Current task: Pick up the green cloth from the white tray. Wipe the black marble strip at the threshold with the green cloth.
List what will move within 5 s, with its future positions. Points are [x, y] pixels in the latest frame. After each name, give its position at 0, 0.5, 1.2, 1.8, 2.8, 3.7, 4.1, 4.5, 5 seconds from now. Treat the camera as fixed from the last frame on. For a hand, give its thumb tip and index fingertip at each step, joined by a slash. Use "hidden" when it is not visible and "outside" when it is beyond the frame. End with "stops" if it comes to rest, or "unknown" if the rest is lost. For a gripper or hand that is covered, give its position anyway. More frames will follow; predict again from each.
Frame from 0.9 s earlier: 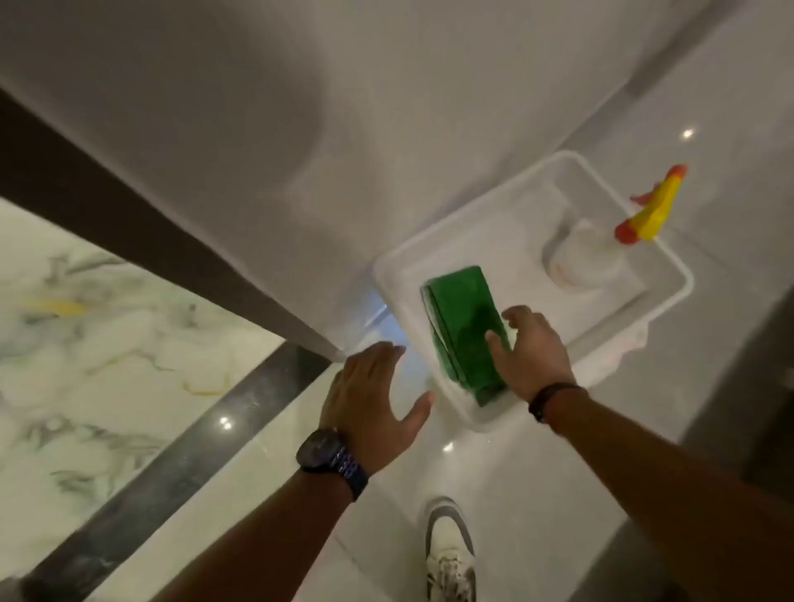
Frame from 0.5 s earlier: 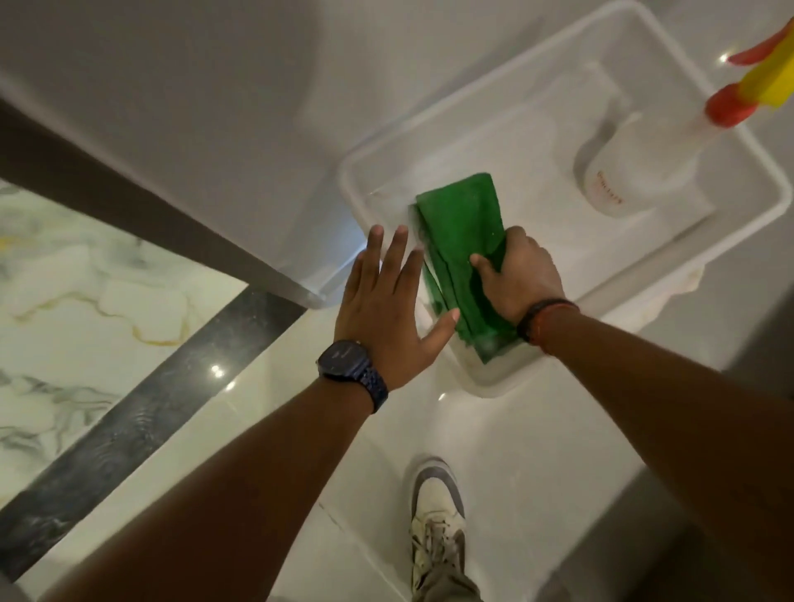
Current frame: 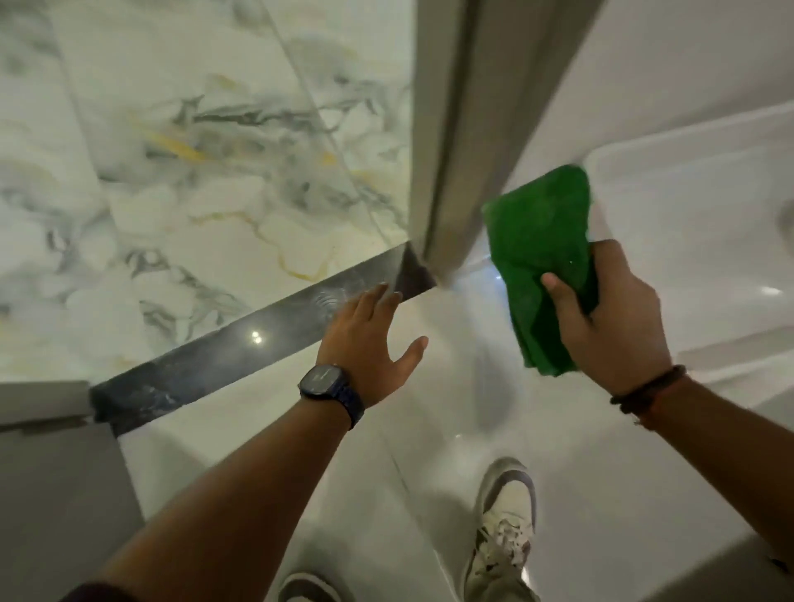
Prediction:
green cloth: [542, 266] [361, 313] [368, 292] [366, 301] [326, 319] [280, 337] [227, 348] [216, 367] [178, 390]
left hand: [422, 339]/[397, 295] [292, 384]/[253, 368] [275, 378]/[235, 373] [273, 380]/[235, 373] [231, 408]/[190, 408] [211, 420]/[167, 422] [206, 422]/[162, 427] [186, 433]/[142, 443] [185, 437]/[143, 443]
right hand: [550, 273]/[573, 266] [360, 306]/[367, 294] [347, 295]/[351, 270] [363, 315]/[355, 296] [333, 337]/[314, 324] [279, 353]/[271, 332] [209, 364]/[200, 344] [218, 381]/[198, 370] [184, 405]/[154, 406]

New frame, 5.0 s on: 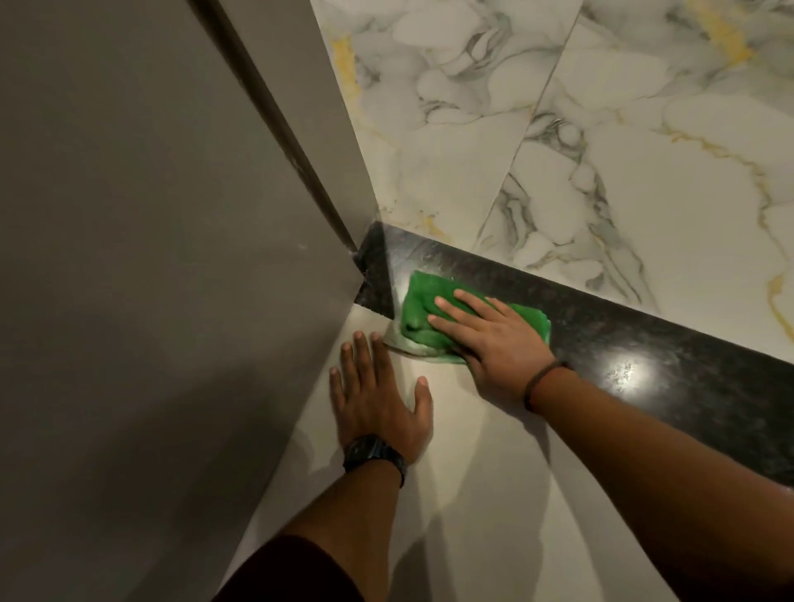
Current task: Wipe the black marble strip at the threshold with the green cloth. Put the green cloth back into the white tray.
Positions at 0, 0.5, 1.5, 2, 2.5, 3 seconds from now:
green cloth: [466, 320] [451, 291] outside outside hidden hidden
left hand: [420, 384]/[373, 340] [420, 385]/[369, 339] [598, 459]/[531, 391] [790, 576]/[741, 463] outside unknown
right hand: [460, 347]/[431, 312] [436, 314]/[424, 279] outside outside unknown

